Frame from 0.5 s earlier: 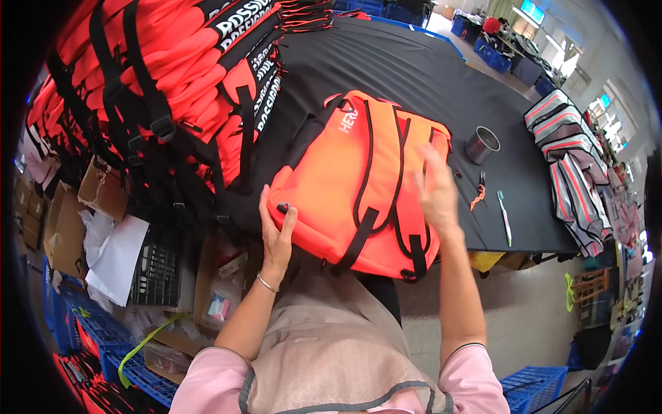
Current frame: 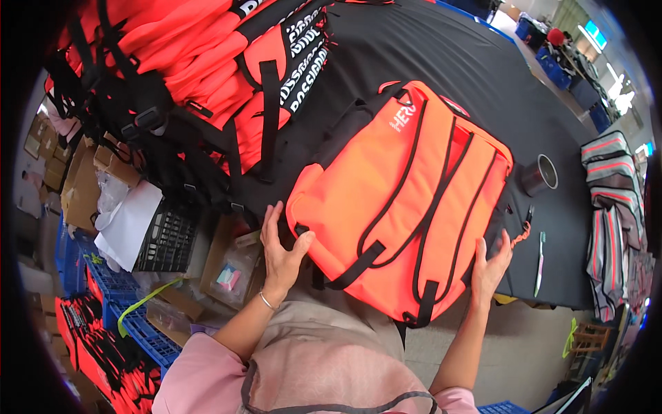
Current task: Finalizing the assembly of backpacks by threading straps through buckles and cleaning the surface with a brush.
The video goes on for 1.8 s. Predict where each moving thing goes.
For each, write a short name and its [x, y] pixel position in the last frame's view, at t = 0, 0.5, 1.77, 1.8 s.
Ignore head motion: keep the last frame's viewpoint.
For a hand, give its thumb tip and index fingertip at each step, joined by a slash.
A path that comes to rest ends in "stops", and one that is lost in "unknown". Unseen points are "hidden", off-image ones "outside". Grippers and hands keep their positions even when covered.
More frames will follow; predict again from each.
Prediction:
orange backpack with black trim: [401, 202] [413, 163] hidden hidden
left hand: [313, 236]/[276, 205] [333, 175]/[310, 147] unknown
right hand: [484, 240]/[503, 231] [490, 218]/[504, 209] unknown

